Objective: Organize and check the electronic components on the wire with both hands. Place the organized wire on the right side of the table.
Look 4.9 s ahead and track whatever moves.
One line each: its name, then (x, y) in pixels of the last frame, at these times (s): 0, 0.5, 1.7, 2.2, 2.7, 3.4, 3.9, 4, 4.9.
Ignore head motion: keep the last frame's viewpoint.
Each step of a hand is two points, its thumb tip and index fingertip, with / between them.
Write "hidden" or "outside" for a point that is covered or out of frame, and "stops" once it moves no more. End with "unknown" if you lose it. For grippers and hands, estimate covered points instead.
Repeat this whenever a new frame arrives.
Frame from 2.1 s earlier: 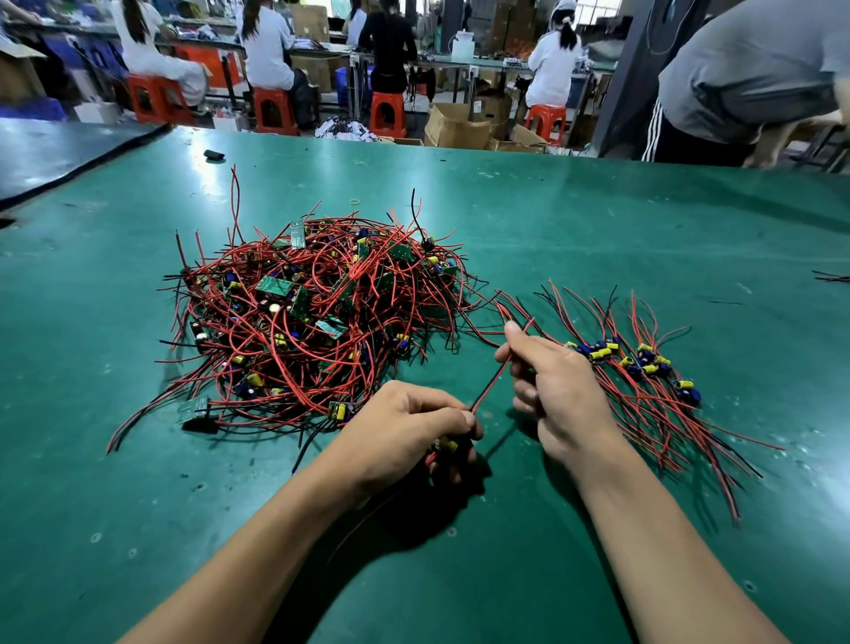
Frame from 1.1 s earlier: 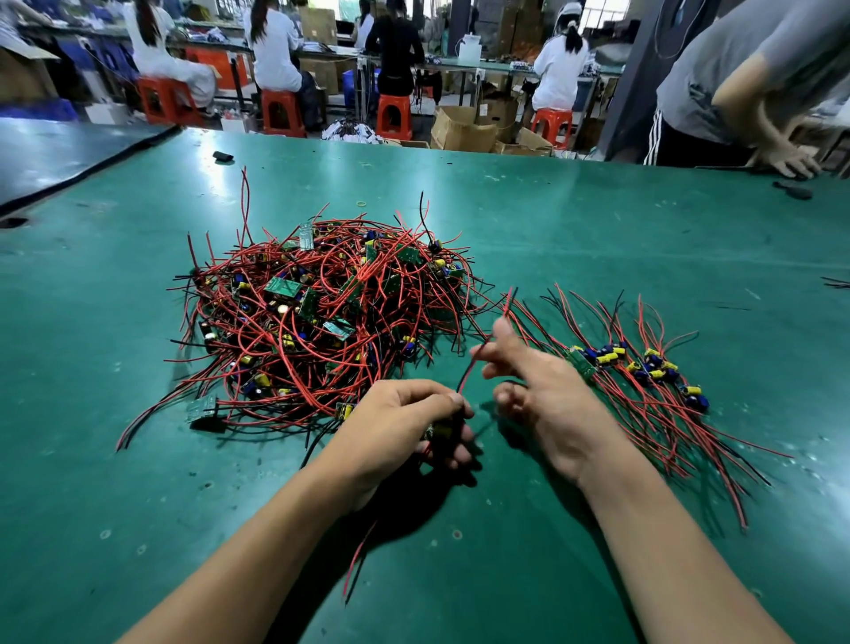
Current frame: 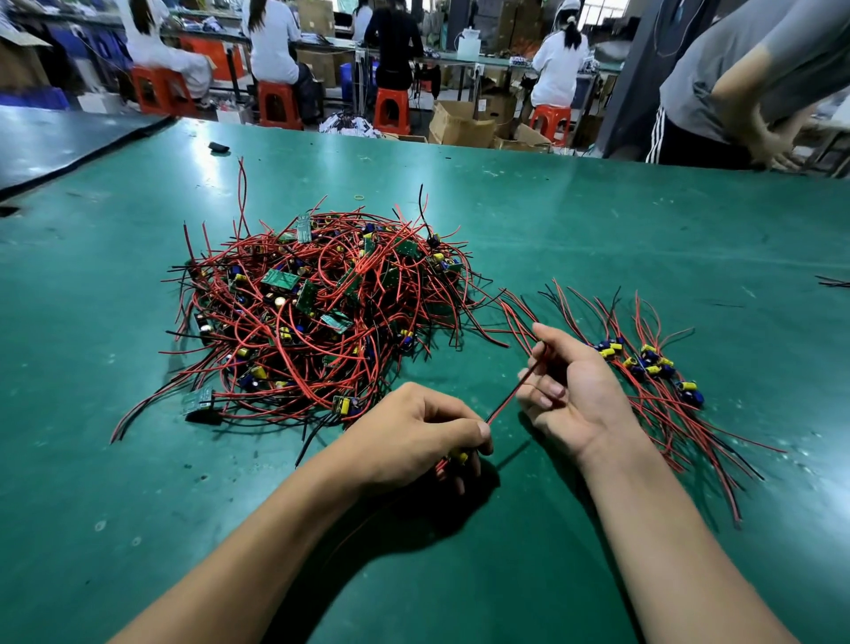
red-wired circuit board: (458, 459) (453, 386) (456, 360) (556, 375) (575, 378) (605, 382) stops
red-wired circuit board: (406, 341) (406, 341) (406, 341) (406, 341) (406, 341) (406, 341) (406, 341) (406, 341) (491, 363)
left hand: (482, 428)/(485, 455) (412, 328)/(462, 363) (439, 353)/(445, 346) (424, 369)/(423, 341) (429, 372)/(415, 328) (428, 373)/(399, 318) (419, 380)/(386, 336) (414, 380)/(379, 329) (480, 421)/(490, 420)
right hand: (530, 321)/(537, 349) (534, 304)/(486, 342) (464, 365)/(451, 345) (564, 345)/(556, 339) (478, 365)/(474, 360) (513, 353)/(506, 350) (493, 356)/(495, 370) (463, 370)/(465, 381) (469, 359)/(468, 356)

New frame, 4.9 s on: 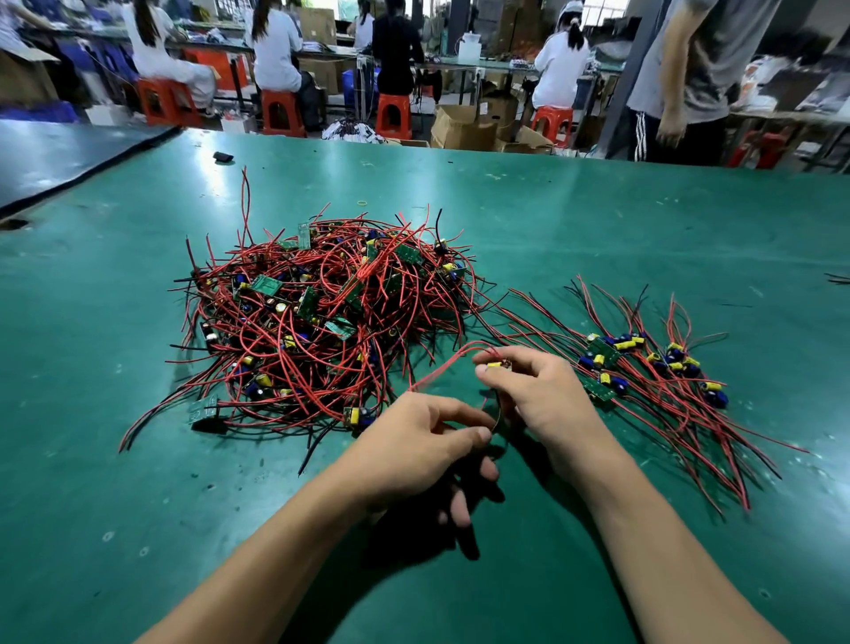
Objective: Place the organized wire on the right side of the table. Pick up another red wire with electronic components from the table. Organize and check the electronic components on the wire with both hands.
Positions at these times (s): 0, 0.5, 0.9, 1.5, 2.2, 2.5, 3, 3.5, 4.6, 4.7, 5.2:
red-wired circuit board: (497, 368) (503, 354) (469, 386) (463, 400) (462, 428) (464, 434) (446, 419) (458, 427) (434, 403) (433, 402) (548, 303)
left hand: (486, 427)/(496, 425) (456, 371)/(466, 385) (476, 386)/(478, 396) (462, 387)/(475, 397) (475, 404)/(485, 419) (474, 409)/(483, 424) (456, 384)/(470, 397) (473, 390)/(474, 408) (449, 352)/(435, 354) (448, 354)/(431, 344) (436, 330)/(462, 356)
right hand: (474, 364)/(473, 360) (496, 333)/(464, 335) (455, 344)/(438, 354) (452, 353)/(435, 373) (507, 327)/(491, 349) (537, 319)/(527, 332) (453, 344)/(426, 376) (510, 329)/(493, 340) (434, 393)/(421, 368) (436, 395)/(426, 380) (555, 307)/(561, 301)

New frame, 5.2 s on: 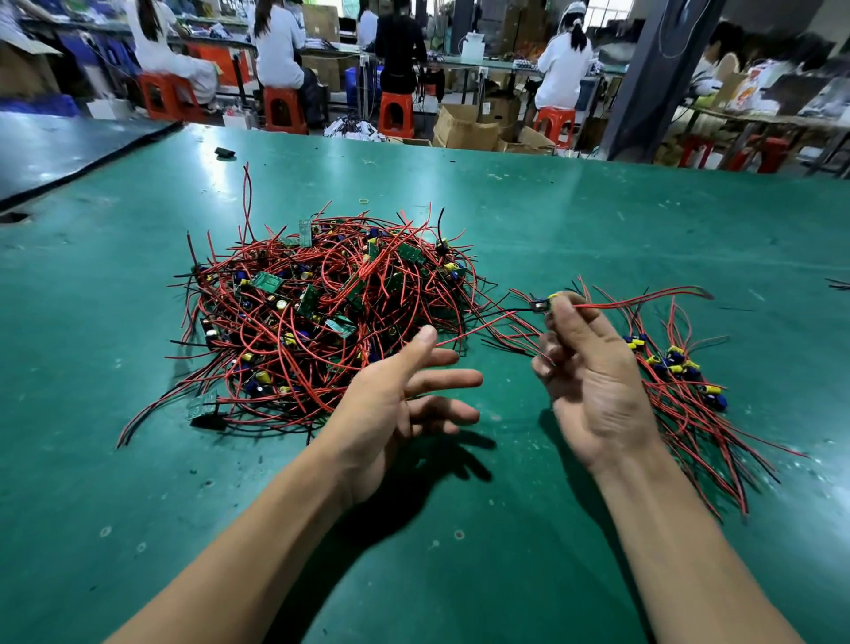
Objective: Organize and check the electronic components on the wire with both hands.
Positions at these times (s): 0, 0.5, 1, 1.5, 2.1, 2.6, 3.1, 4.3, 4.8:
red-wired circuit board: (549, 304) (440, 355) (461, 398) (464, 417) (455, 421) (448, 424) (457, 452) (442, 420) (455, 450)
left hand: (436, 329)/(461, 356) (438, 339)/(455, 344) (468, 382)/(483, 378) (471, 399)/(485, 393) (465, 398)/(482, 408) (462, 400)/(475, 414) (482, 432)/(489, 448) (458, 394)/(474, 411) (484, 430)/(493, 453)
right hand: (555, 307)/(562, 302) (442, 388)/(443, 347) (455, 358)/(436, 366) (456, 366)/(448, 372) (450, 381)/(457, 379) (457, 355)/(458, 379) (518, 327)/(524, 354) (449, 362)/(436, 380) (508, 336)/(511, 352)

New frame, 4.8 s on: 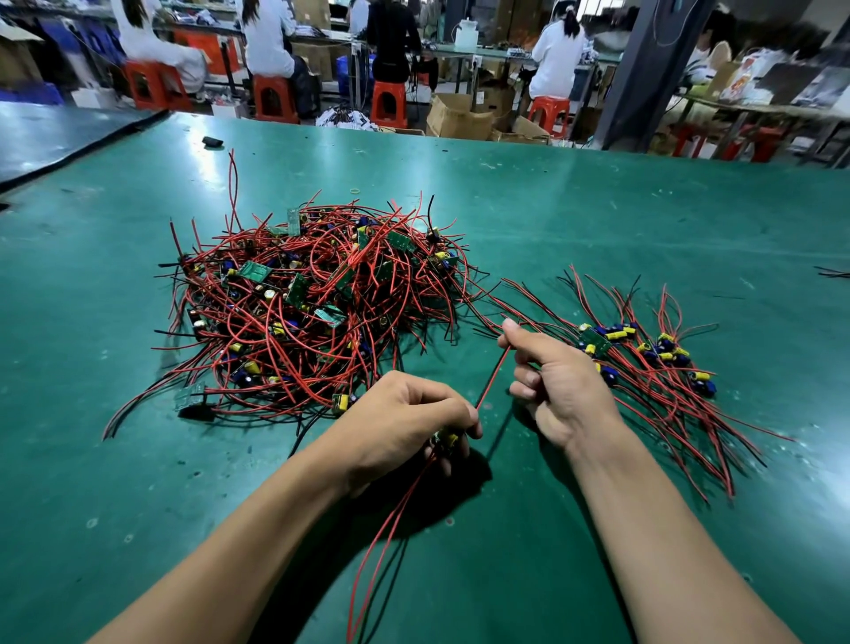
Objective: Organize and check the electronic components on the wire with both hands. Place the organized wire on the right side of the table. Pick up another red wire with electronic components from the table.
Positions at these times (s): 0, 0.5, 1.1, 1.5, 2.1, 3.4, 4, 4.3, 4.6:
red-wired circuit board: (445, 438) (443, 447) (446, 356) (555, 329) (584, 348) stops
red-wired circuit board: (445, 258) (445, 258) (445, 258) (445, 258) (445, 258) (449, 259) (466, 279) (507, 299) (471, 377)
left hand: (474, 418)/(483, 440) (471, 422)/(476, 444) (420, 334)/(468, 349) (392, 348)/(367, 307) (358, 345)/(343, 315) (403, 368)/(406, 354) (409, 349)/(412, 334) (436, 347)/(450, 352) (475, 383)/(478, 394)
right hand: (499, 324)/(502, 341) (516, 320)/(520, 343) (433, 365)/(444, 341) (541, 332)/(550, 319) (490, 358)/(490, 354) (453, 269)/(454, 259) (449, 258)/(448, 267) (481, 289)/(491, 300) (442, 343)/(465, 356)

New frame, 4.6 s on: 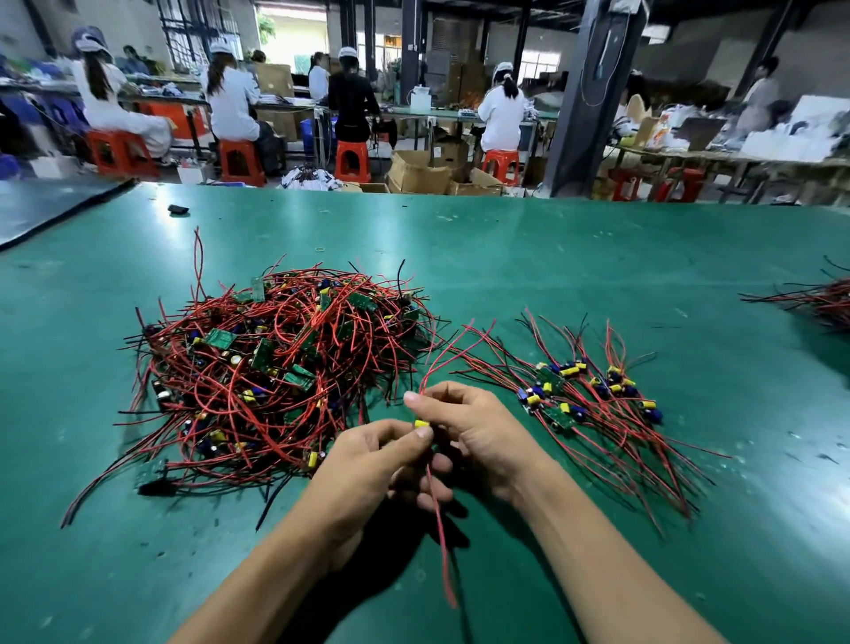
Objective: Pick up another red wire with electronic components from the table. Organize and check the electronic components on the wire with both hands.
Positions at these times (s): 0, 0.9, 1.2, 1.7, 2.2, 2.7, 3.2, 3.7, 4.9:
red-wired circuit board: (425, 432) (408, 466) (417, 472) (410, 472) (410, 471) (416, 480) (418, 480) (405, 424) (416, 450)
left hand: (433, 434)/(438, 444) (421, 445)/(428, 466) (431, 448)/(439, 469) (421, 441)/(435, 451) (419, 441)/(430, 451) (430, 451)/(440, 465) (435, 443)/(445, 453) (407, 390)/(415, 387) (417, 435)/(431, 441)
right hand: (400, 398)/(423, 409) (412, 394)/(431, 410) (457, 366)/(464, 388) (450, 366)/(441, 389) (419, 394)/(414, 419) (467, 363)/(462, 384) (484, 355)/(479, 378) (404, 408)/(392, 412) (407, 414)/(399, 418)

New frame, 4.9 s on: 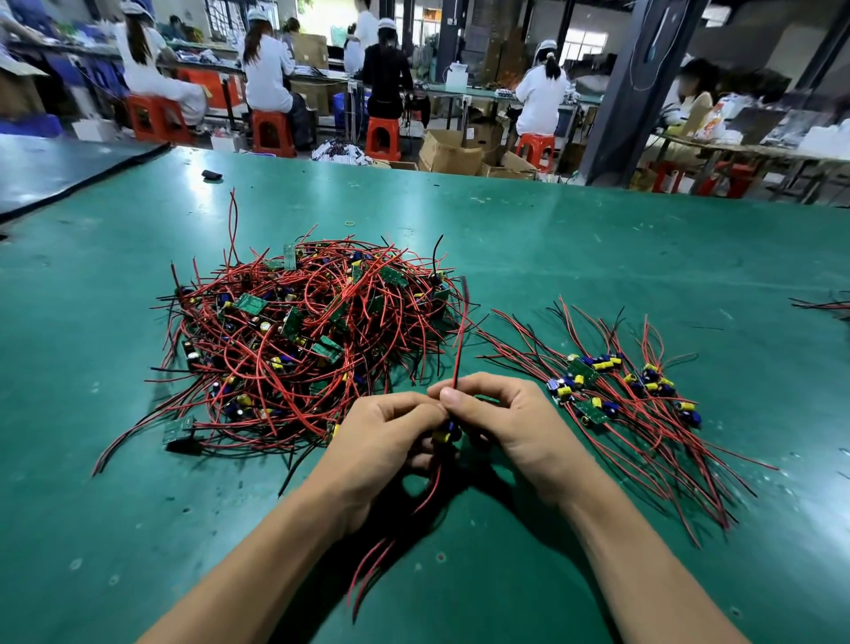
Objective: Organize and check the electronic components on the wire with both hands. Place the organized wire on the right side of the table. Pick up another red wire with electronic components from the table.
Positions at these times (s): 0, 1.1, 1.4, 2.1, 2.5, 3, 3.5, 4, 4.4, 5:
red-wired circuit board: (448, 432) (444, 460) (446, 460) (452, 398) (548, 377) (552, 386) stops
red-wired circuit board: (327, 348) (327, 348) (327, 348) (327, 348) (327, 348) (327, 348) (327, 348) (343, 356) (343, 357) (425, 396)
left hand: (447, 417)/(462, 424) (462, 440)/(467, 452) (462, 440)/(471, 451) (398, 348)/(455, 361) (364, 366)/(357, 357) (359, 373)/(302, 325) (356, 369)/(314, 326) (357, 363)/(356, 333) (355, 361)/(358, 340) (439, 403)/(446, 372)
right hand: (439, 395)/(430, 398) (512, 346)/(508, 361) (521, 346)/(517, 359) (444, 376)/(447, 370) (526, 369)/(527, 353) (471, 402)/(472, 393) (466, 402)/(468, 395) (461, 402)/(461, 396) (461, 399)/(460, 397) (437, 380)/(432, 365)

